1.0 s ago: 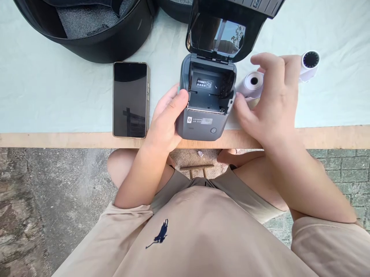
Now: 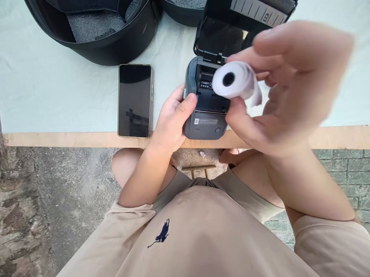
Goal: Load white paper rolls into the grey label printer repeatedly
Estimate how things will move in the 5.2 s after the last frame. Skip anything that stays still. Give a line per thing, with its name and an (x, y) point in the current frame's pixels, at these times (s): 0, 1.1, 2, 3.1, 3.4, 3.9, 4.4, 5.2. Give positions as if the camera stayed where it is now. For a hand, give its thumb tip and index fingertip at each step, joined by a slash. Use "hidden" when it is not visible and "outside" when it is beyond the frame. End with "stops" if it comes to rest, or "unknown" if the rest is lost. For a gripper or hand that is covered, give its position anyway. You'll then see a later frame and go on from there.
grey label printer: (208, 99) (205, 91) (201, 91) (201, 93) (200, 91) (206, 93) (212, 99) (213, 98)
short white paper roll: hidden (201, 93) (202, 96) (199, 95) (199, 91) (210, 85) (212, 89) (213, 97)
left hand: (193, 89)/(206, 83) (190, 92)/(197, 88) (200, 104)/(193, 86) (181, 97)/(195, 96) (173, 82)/(202, 84) (169, 83)/(204, 81) (196, 90)/(208, 82) (198, 91)/(211, 87)

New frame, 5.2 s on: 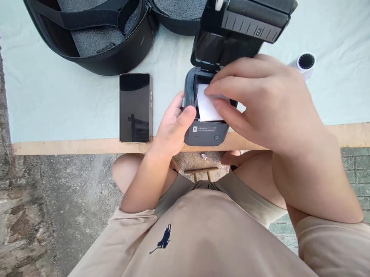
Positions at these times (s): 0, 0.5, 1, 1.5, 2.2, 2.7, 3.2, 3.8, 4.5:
grey label printer: (208, 104) (208, 104) (209, 104) (209, 104) (206, 102) (208, 103) (208, 105) (208, 105) (202, 98)
short white paper roll: (209, 102) (210, 103) (210, 104) (211, 107) (210, 98) (211, 100) (213, 105) (216, 106) (282, 54)
left hand: (193, 98)/(206, 93) (195, 100)/(207, 94) (194, 103)/(207, 92) (195, 102)/(208, 93) (188, 99)/(205, 91) (192, 101)/(207, 91) (195, 102)/(207, 93) (195, 106)/(207, 93) (198, 104)/(197, 89)
right hand: (218, 100)/(211, 105) (223, 100)/(214, 101) (225, 100)/(212, 96) (222, 103)/(212, 110) (230, 108)/(223, 111) (229, 97)/(213, 91) (224, 106)/(214, 101) (224, 110)/(216, 105) (260, 85)/(257, 69)

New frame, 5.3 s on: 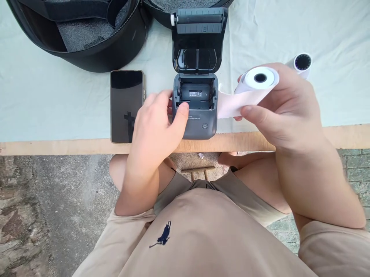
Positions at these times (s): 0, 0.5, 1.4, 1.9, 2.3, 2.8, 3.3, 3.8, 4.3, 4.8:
grey label printer: (195, 100) (193, 85) stops
short white paper roll: (256, 86) (226, 110) (241, 110) (240, 114) (245, 121) (245, 114) (250, 123) (247, 126) (238, 115) (241, 106)
left hand: (188, 105)/(180, 95) (218, 126)/(214, 108) (194, 112)/(191, 119) (172, 115)/(171, 114) (211, 136)/(210, 94) (182, 118)/(169, 127) (212, 142)/(208, 93) (183, 118)/(171, 116) (194, 125)/(185, 106) (195, 123)/(185, 108)
right hand: (242, 111)/(243, 91) (222, 128)/(205, 110) (239, 121)/(233, 92) (238, 131)/(232, 95) (247, 130)/(226, 105) (253, 121)/(236, 98) (278, 96)/(231, 127) (232, 148)/(221, 111) (244, 118)/(224, 90) (233, 123)/(227, 86)

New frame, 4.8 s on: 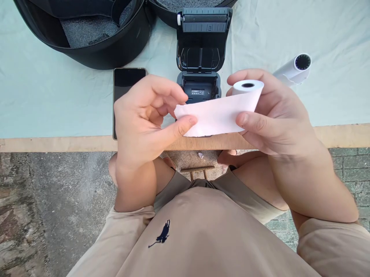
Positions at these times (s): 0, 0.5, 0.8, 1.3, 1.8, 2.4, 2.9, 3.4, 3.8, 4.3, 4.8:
grey label printer: (199, 91) (199, 91) (199, 91) (199, 91) (199, 91) (199, 91) (199, 99) (197, 98) (196, 96) (199, 95) (200, 98)
short white paper roll: (244, 102) (232, 112) (222, 124) (220, 123) (227, 122) (214, 127) (248, 82) (228, 90) (228, 86) (249, 72) (240, 80)
left hand: (199, 119)/(190, 104) (221, 139)/(215, 90) unknown
right hand: (236, 119)/(230, 82) (226, 125)/(224, 97) (216, 137)/(215, 108) (226, 129)/(225, 109) (226, 131)/(222, 109) (222, 150)/(212, 123) (258, 79)/(250, 75) (237, 90)/(226, 86) (239, 85)/(228, 79) (256, 72)/(249, 67) (249, 71)/(240, 71)

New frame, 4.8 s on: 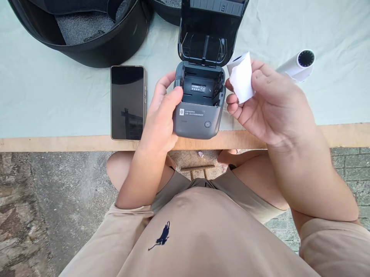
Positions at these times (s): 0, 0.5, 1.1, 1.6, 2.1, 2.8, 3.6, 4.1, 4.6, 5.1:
grey label printer: (199, 96) (200, 97) (200, 98) (201, 100) (203, 99) (197, 94) (191, 92) (197, 91) (208, 97) (205, 102)
short white paper roll: (240, 78) (253, 75) (224, 69) (210, 82) (206, 87) (197, 92) (193, 98) (199, 98) (208, 128) (202, 136)
left hand: (180, 81)/(180, 73) (182, 84)/(182, 73) (185, 90)/(181, 75) (188, 91)/(185, 75) (188, 92)/(186, 75) (175, 77)/(174, 67) (192, 94)/(174, 65) (204, 107)/(183, 60) (210, 124)/(182, 63) (198, 91)/(196, 75)
right hand: (250, 69)/(240, 68) (240, 95)/(245, 71) (223, 88)/(214, 62) (215, 88)/(207, 76) (214, 89)/(209, 82) (207, 108)/(194, 107) (200, 121)/(216, 67) (210, 123)/(226, 58) unknown

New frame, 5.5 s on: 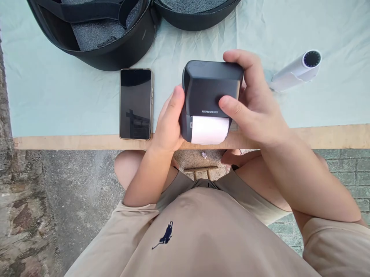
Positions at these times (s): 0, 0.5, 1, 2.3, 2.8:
grey label printer: (211, 100) (209, 98) (213, 93) (203, 95) (204, 94)
short white paper roll: (209, 129) (209, 127) (213, 102) hidden (268, 74)
left hand: (181, 81)/(209, 78) (168, 85)/(197, 84) (196, 90)/(204, 82) (174, 80)/(204, 79) (171, 80)/(202, 78)
right hand: (220, 104)/(224, 58) (218, 118)/(225, 50) (251, 65)/outside unknown

